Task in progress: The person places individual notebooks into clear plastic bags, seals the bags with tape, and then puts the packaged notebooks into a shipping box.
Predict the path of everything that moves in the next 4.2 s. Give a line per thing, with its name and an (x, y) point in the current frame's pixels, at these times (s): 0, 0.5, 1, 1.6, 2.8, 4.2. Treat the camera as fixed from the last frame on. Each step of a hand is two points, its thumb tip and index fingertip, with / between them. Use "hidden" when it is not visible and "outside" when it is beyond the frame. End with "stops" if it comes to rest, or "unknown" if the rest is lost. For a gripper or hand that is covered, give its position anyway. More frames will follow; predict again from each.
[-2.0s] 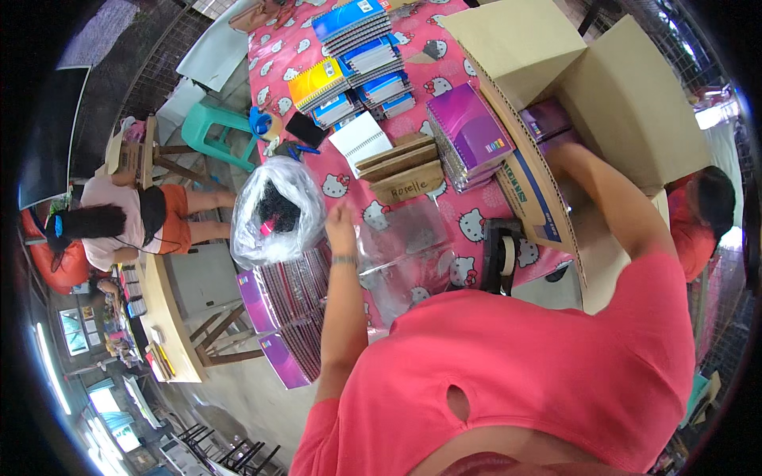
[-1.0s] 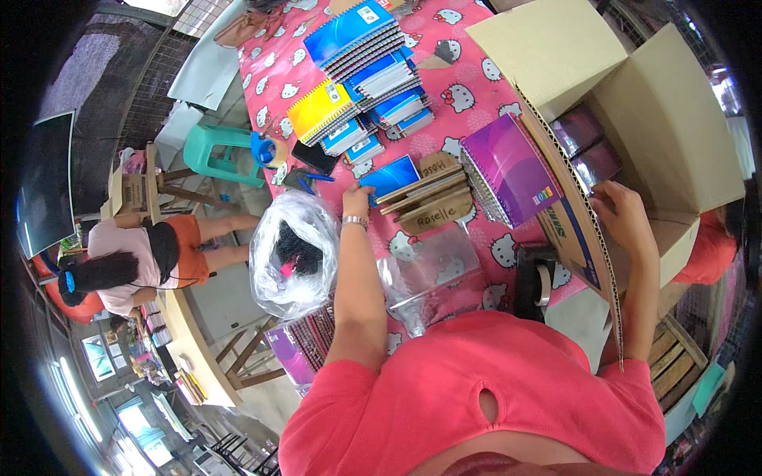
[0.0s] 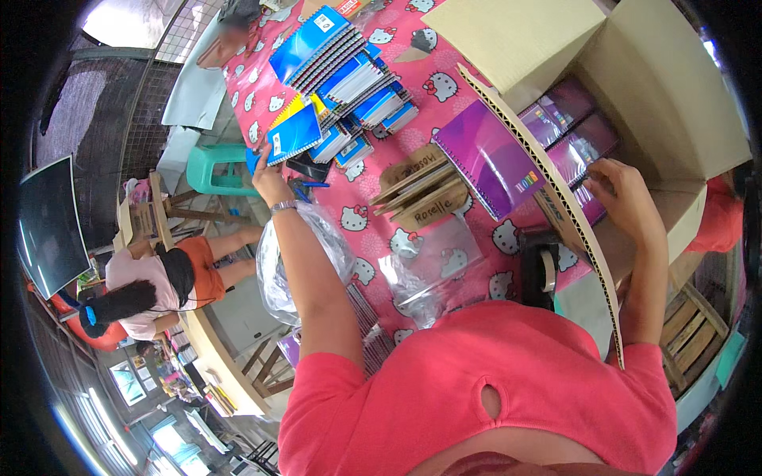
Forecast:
small blue spiral notebook: (294, 134) (299, 124) (284, 183) hidden hidden hidden
stack of small yellow and blue notebooks: (298, 114) (298, 127) (281, 173) (453, 326) (449, 323) (435, 264)
clear plastic wrapper: (431, 256) (431, 256) (431, 256) (431, 256) (431, 256) (440, 279)
left hand: (280, 164)/(272, 143) (279, 132)/(279, 130) (261, 185)/(262, 171) (451, 336)/(437, 314) (457, 327)/(438, 308) (407, 294)/(400, 280)
right hand: (592, 184)/(594, 172) (590, 183)/(592, 171) (593, 167)/(594, 155) (493, 337)/(470, 320) (464, 345)/(451, 313) (482, 278)/(483, 272)

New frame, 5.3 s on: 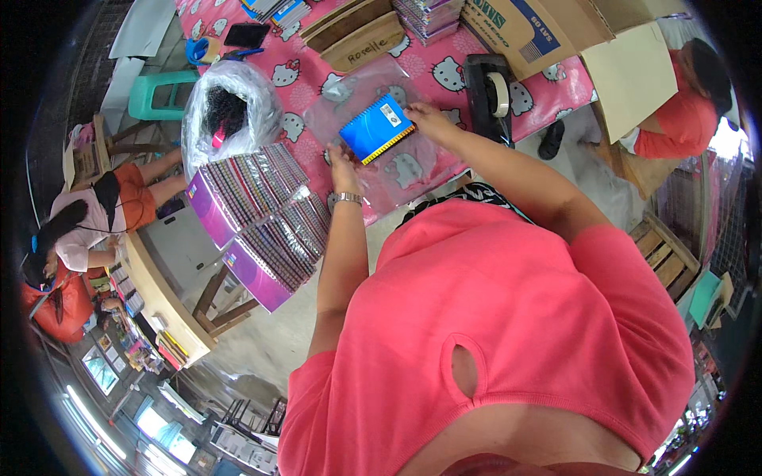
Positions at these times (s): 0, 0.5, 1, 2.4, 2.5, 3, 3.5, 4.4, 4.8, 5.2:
clear plastic wrapper: (376, 133) (378, 132) (376, 131) (373, 133) (372, 129) (365, 123) (368, 127) (367, 121) (366, 119) (373, 111)
left hand: (327, 143)/(347, 138) (346, 145)/(356, 139) (353, 144)/(355, 142) (342, 161)/(340, 162) (327, 163)/(316, 164) (415, 164)/(394, 135) (418, 162)/(393, 137) (409, 159)/(394, 133) (386, 143)/(384, 132) (373, 133)/(358, 116)
right hand: (405, 110)/(404, 111) (402, 112)/(404, 118) (404, 109)/(404, 112) (419, 113)/(414, 104) (421, 100)/(416, 94) (354, 110)/(352, 100) (342, 117)/(357, 112) (353, 87)/(348, 84) (355, 93)/(351, 91) (381, 121)/(378, 118)

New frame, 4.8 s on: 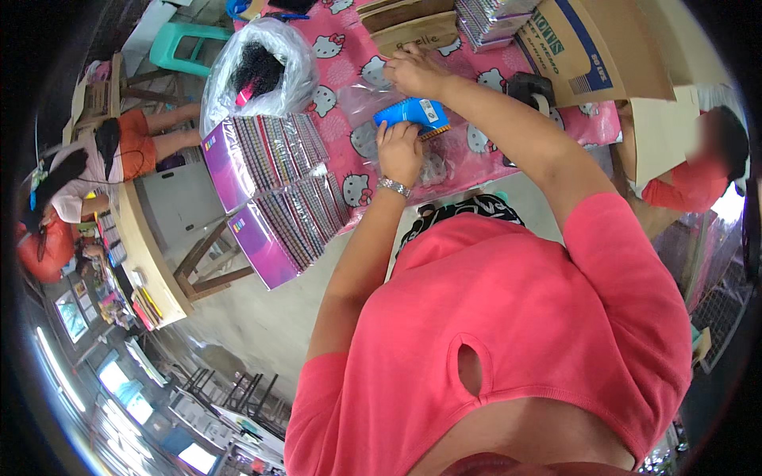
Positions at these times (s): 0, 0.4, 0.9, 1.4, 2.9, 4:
stack of small yellow and blue notebooks: (412, 119) (408, 121) (398, 126) (412, 117) stops
left hand: (416, 139)/(417, 127) (405, 125)/(394, 105) (381, 140)/(369, 125) (401, 127)/(394, 105) (414, 143)/(401, 118) (412, 150)/(406, 127)
right hand: (395, 82)/(391, 79) (416, 115)/(413, 111) (415, 122)/(410, 115) (452, 136)/(452, 118) (507, 178)/(508, 179) (433, 121)/(435, 101)

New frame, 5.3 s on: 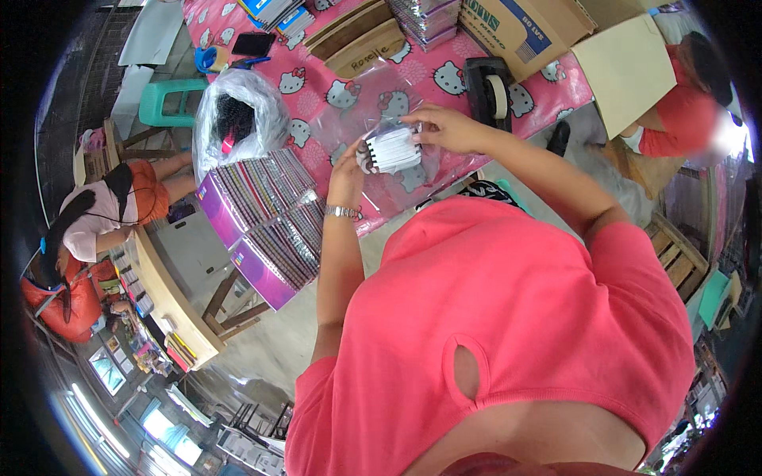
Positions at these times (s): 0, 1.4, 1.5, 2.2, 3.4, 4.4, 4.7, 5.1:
stack of small yellow and blue notebooks: (392, 149) (393, 149) (394, 150) (387, 136) (392, 138) (362, 164) (381, 168) (376, 164)
clear plastic wrapper: (389, 140) (393, 147) (394, 147) (382, 135) (392, 138) (362, 164) (381, 165) (376, 164)
left hand: (355, 153)/(365, 137) (380, 166)/(382, 145) (380, 165)/(382, 145) (379, 147)/(372, 144) (379, 144)/(369, 130) (387, 188)/(391, 178) (388, 185)/(358, 162) (355, 165)/(348, 155)
right hand: (416, 137)/(401, 118) (413, 163)/(398, 147) (411, 163)/(397, 147) (463, 114)/(465, 109) (378, 140)/(385, 120) (400, 167)/(362, 127) (419, 177)/(398, 137) (385, 149)/(377, 132)

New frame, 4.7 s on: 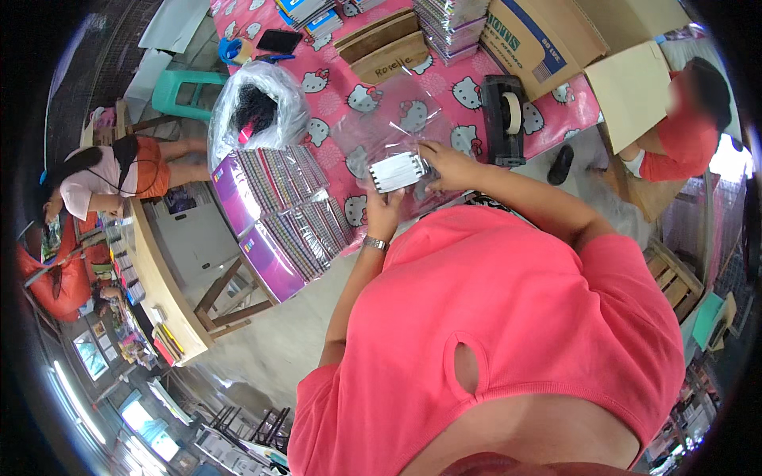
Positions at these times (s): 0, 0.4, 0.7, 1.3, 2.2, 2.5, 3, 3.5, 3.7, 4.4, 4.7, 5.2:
left hand: (404, 188)/(376, 163) (374, 165)/(367, 156) (368, 193)/(373, 179) (404, 194)/(400, 174) (426, 200)/(421, 171) (426, 200)/(419, 171) (407, 190)/(408, 178) (401, 188)/(392, 173) (401, 182)/(393, 175) (393, 171)/(388, 167) (393, 172)/(383, 156) (395, 169)/(386, 153)
right hand: (433, 183)/(417, 144) (407, 151)/(401, 134) (436, 167)/(422, 164) (494, 148)/(495, 134) (445, 177)/(448, 182) (402, 169)/(414, 160) (401, 161)/(400, 142) (409, 197)/(389, 170) (403, 177)/(389, 149) (516, 156)/(517, 154) (522, 176)/(521, 175) (397, 163)/(404, 148)

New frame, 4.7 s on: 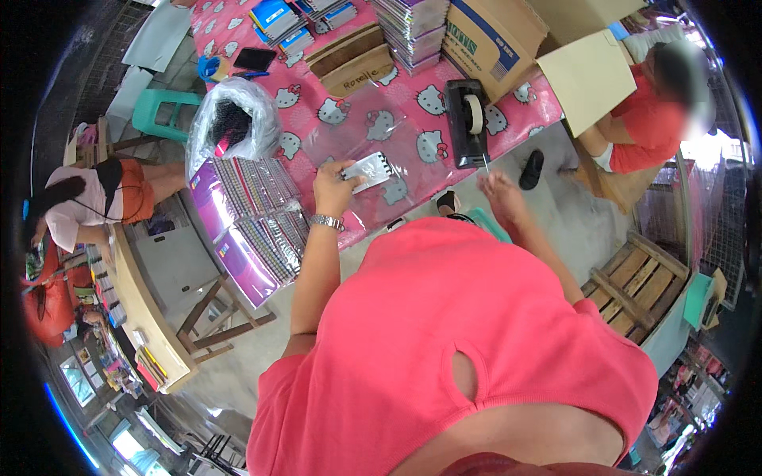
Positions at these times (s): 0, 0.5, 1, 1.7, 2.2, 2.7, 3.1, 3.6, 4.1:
stack of small yellow and blue notebooks: (367, 173) (372, 172) (373, 174) outside (536, 43) (518, 72) hidden hidden hidden
clear plastic wrapper: (367, 173) (372, 172) (373, 174) outside (536, 43) (518, 72) hidden hidden hidden
stack of small blue notebooks: (275, 19) (275, 19) (275, 19) (275, 19) (275, 19) (275, 19) (275, 19) (274, 17) (294, 15)
left hand: (362, 179)/(352, 164) (364, 176)/(355, 161) (375, 183)/(364, 160) (372, 130)/(274, 62) (343, 153)/(331, 129) (342, 176)/(336, 162) (353, 190)/(346, 183) (368, 187)/(356, 177) (354, 188)/(352, 186)
right hand: (490, 176)/(489, 174) (365, 168)/(371, 153) (374, 162)/(384, 154) unknown

